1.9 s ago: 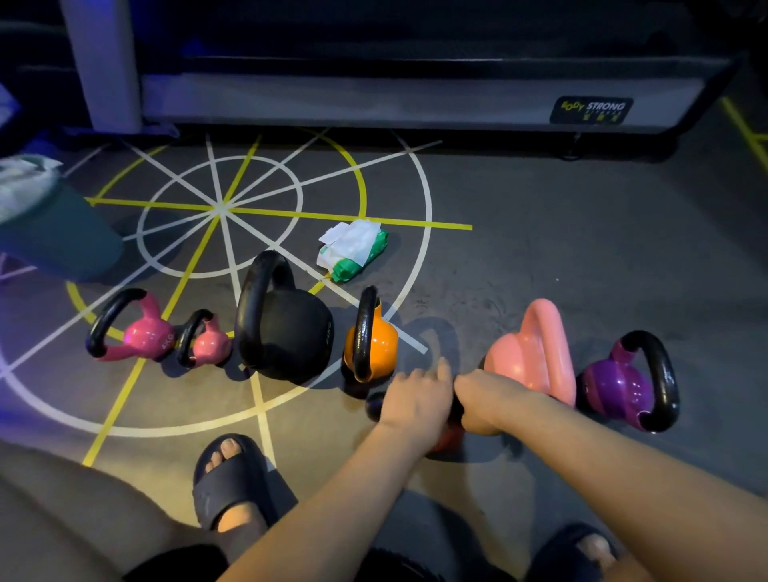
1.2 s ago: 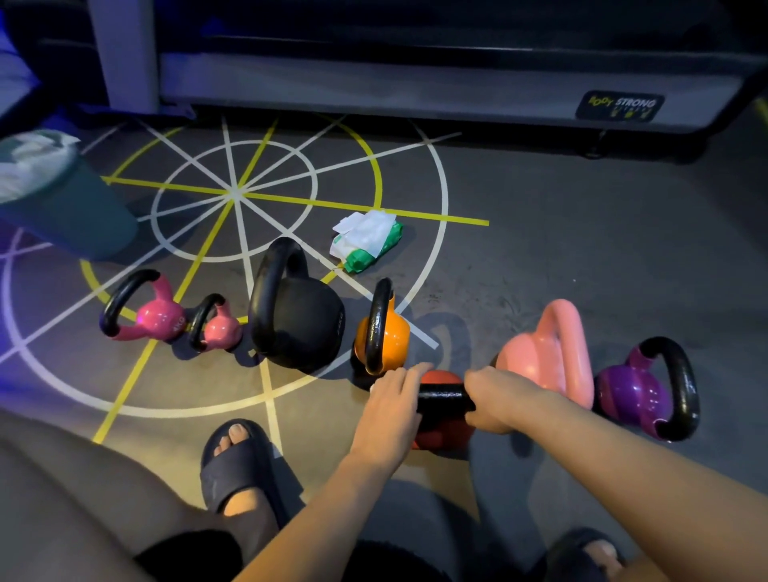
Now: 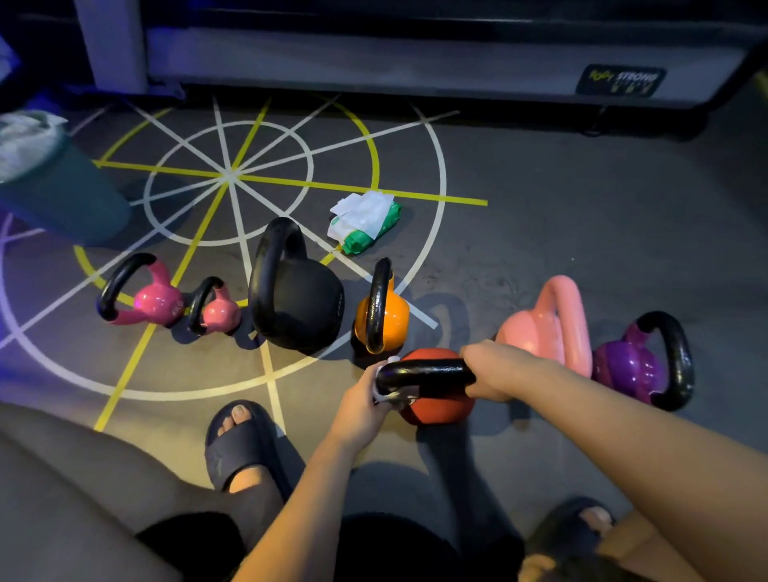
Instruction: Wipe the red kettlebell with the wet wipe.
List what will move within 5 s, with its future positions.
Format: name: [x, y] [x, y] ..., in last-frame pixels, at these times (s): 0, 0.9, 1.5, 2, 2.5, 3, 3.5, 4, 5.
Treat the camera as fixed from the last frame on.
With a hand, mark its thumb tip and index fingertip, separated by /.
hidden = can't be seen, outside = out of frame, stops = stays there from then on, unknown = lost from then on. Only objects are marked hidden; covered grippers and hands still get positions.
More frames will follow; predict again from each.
red kettlebell with black handle: [436, 384] [436, 386] [450, 386] [444, 389] [443, 385] [437, 388] [428, 389] [453, 379] [452, 330]
white wet wipe: [390, 383] [388, 380] [411, 379] [431, 377] [419, 371] [399, 348] [399, 285] [396, 276] [389, 278]
left hand: [402, 403]/[394, 361] [416, 386]/[399, 364] [448, 389]/[439, 344] [449, 390]/[432, 373] [417, 388]/[414, 367] [396, 359]/[408, 352] [378, 292]/[399, 274] [391, 291]/[402, 301] [390, 289]/[396, 291]
right hand: [470, 384]/[470, 370] [469, 386]/[462, 370] [478, 383]/[471, 373] [471, 390]/[477, 359] [482, 388]/[499, 369] [476, 391]/[490, 406] [439, 332]/[442, 360] [450, 348]/[470, 345] [443, 299]/[445, 306]

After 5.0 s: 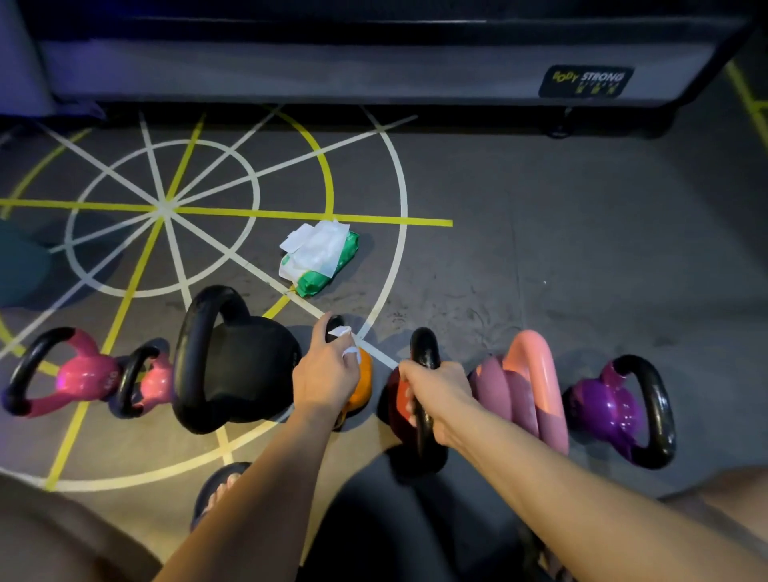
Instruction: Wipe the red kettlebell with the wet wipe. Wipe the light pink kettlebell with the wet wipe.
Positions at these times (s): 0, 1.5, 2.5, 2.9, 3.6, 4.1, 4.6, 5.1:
red kettlebell with black handle: [415, 400] [428, 387] stops
light pink kettlebell: [520, 394] [520, 394] [530, 410] [532, 411] [534, 457] [530, 444] [530, 446] [526, 455]
white wet wipe: [343, 338] [516, 363] [614, 373] [623, 354] [647, 466] [600, 459] [621, 450] [621, 439]
left hand: [345, 352]/[352, 353] [511, 363]/[495, 345] [579, 365]/[531, 357] [568, 400]/[565, 371] [571, 474]/[565, 458] [585, 421]/[556, 419] [578, 420]/[549, 424] [551, 448]/[548, 421]
right hand: [400, 375]/[403, 383] [515, 376]/[502, 379] [632, 379]/[617, 373] [653, 367]/[623, 349] [643, 461]/[643, 459] [621, 475]/[613, 454] [644, 473]/[614, 449] [647, 457]/[620, 436]

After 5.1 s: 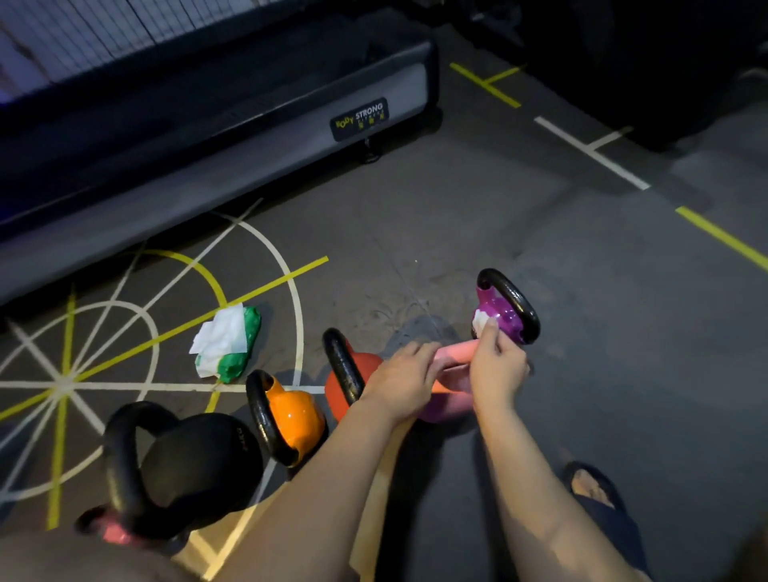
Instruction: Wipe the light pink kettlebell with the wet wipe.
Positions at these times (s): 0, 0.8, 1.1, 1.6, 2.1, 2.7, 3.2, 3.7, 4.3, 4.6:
light pink kettlebell: [445, 382] [446, 375] [453, 369] [446, 376] [436, 380] [437, 377] [433, 376] [450, 376] [452, 377] [466, 378]
white wet wipe: [482, 323] [475, 327] [497, 330] [478, 331] [474, 327] [435, 337] [426, 343] [436, 363] [426, 362] [449, 357]
left hand: [443, 360]/[439, 345] [418, 389]/[426, 358] [412, 383]/[425, 353] [424, 388]/[429, 342] [403, 378]/[397, 338] [405, 379]/[399, 327] [413, 384]/[394, 311] [426, 365]/[422, 349] [413, 369]/[420, 357] [431, 349]/[430, 337]
right hand: [499, 322]/[485, 322] [473, 342]/[468, 322] [498, 329]/[493, 343] [482, 353]/[483, 348] [475, 380]/[481, 330] [443, 400]/[427, 335] [439, 391]/[430, 326] [459, 366]/[461, 346] [463, 368]/[460, 354] [482, 368]/[488, 355]

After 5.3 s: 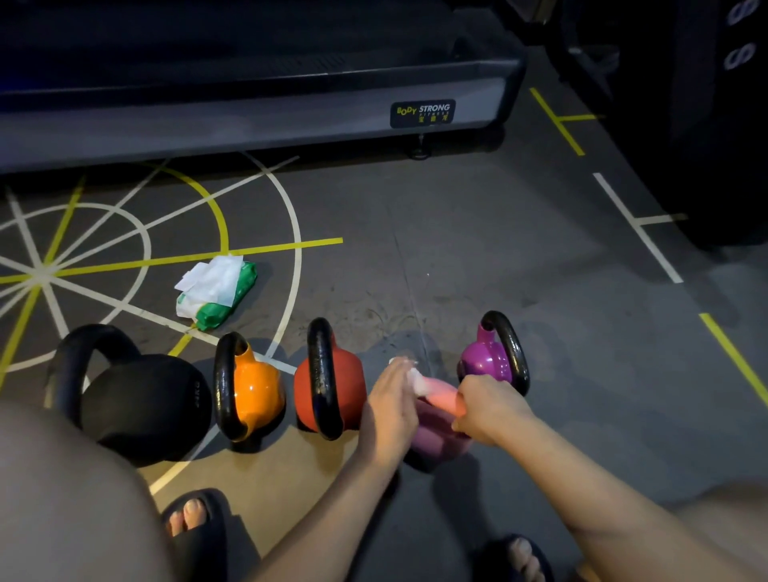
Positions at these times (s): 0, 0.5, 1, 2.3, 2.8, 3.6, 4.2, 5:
light pink kettlebell: [438, 416] [439, 415] [435, 412] [438, 418] [421, 414] [444, 422] [417, 419] [404, 418]
white wet wipe: [414, 379] [420, 386] [396, 366] [408, 359] [468, 412] [495, 436] [448, 418] [430, 440]
left hand: [402, 381]/[412, 365] [414, 373]/[413, 364] [396, 376]/[400, 363] [397, 403]/[419, 364] [460, 445]/[463, 372] [430, 377]/[384, 379] [435, 394]/[431, 336] [398, 420]/[429, 388]
right hand: [460, 422]/[464, 404] [454, 426]/[461, 404] [461, 428]/[460, 403] [451, 433]/[453, 384] [476, 405]/[465, 363] [502, 443]/[506, 442] [460, 424]/[455, 427] [424, 449]/[412, 441]

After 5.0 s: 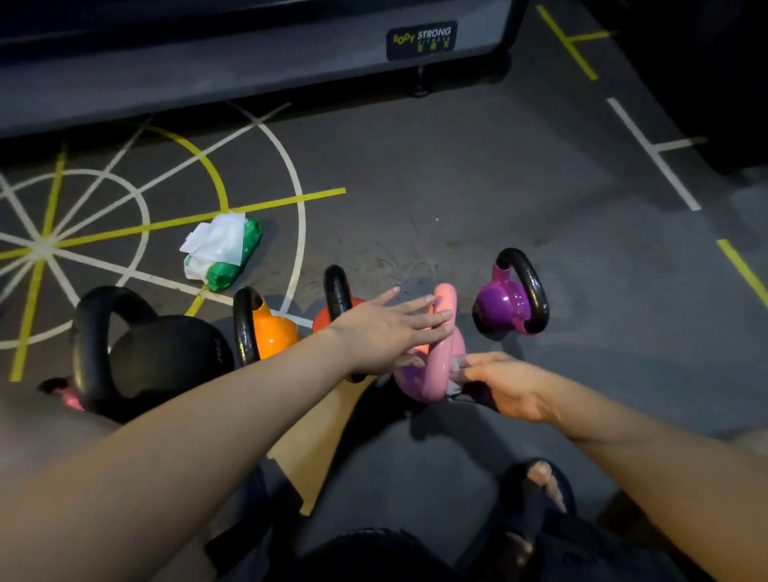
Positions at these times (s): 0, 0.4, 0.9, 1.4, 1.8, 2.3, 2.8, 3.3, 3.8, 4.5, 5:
white wet wipe: [456, 376] [455, 380] [453, 386] [451, 384] [460, 348] [460, 350] [461, 352] [462, 354] [435, 371] [437, 358] [422, 365]
left hand: [424, 358]/[452, 325] [426, 347]/[457, 325] [435, 348]/[460, 322] [442, 349]/[464, 322] [439, 348]/[465, 321] [439, 351]/[463, 320] [440, 351]/[466, 320] [439, 349]/[466, 315] [436, 348]/[455, 280] stops
right hand: [451, 384]/[438, 378] [454, 400]/[435, 391] [458, 404]/[431, 377] [444, 398]/[425, 385] [467, 344]/[454, 335] [446, 387]/[431, 386] [466, 340]/[455, 331] [454, 336]/[433, 333] [437, 346]/[421, 348] [438, 337]/[425, 345] [441, 353]/[425, 355]

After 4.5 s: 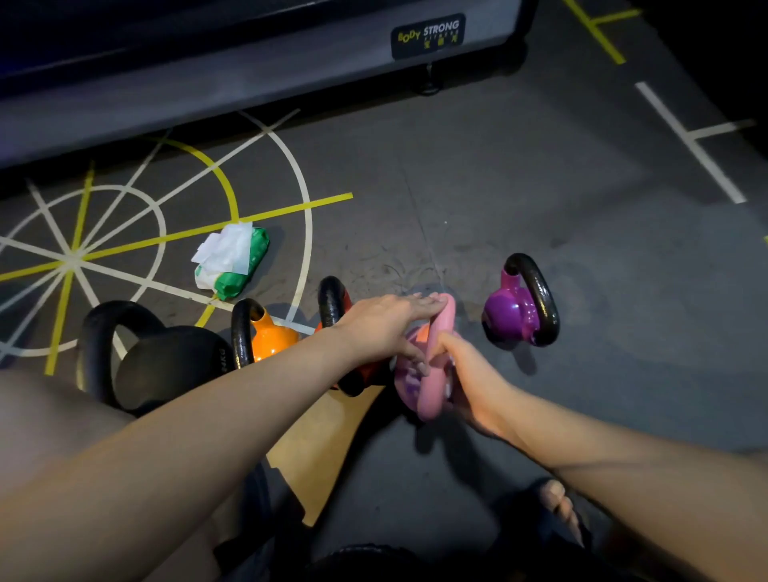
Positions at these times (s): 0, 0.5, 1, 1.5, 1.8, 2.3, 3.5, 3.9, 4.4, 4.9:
light pink kettlebell: [427, 362] [431, 364] [432, 367] [435, 365] [440, 356] [437, 354] [454, 369] stops
white wet wipe: [430, 376] [415, 382] [455, 332] [444, 318] [463, 303] [493, 303] [465, 386] [462, 361] [455, 372] [448, 382]
left hand: [428, 362]/[449, 291] [429, 368]/[447, 291] [427, 368]/[448, 291] [431, 370]/[407, 276] [475, 368]/[436, 343] [442, 358]/[441, 332] [427, 357]/[458, 329] [437, 356]/[458, 321] [424, 355]/[454, 289] [426, 357]/[453, 286]
right hand: [431, 353]/[417, 362] [431, 371]/[420, 370] [447, 306]/[429, 304] [454, 299]/[446, 303] [450, 324]/[439, 324] [484, 297]/[480, 298] [477, 326]/[472, 365] [474, 334]/[451, 340] [484, 374]/[468, 367] [464, 345]/[460, 350]

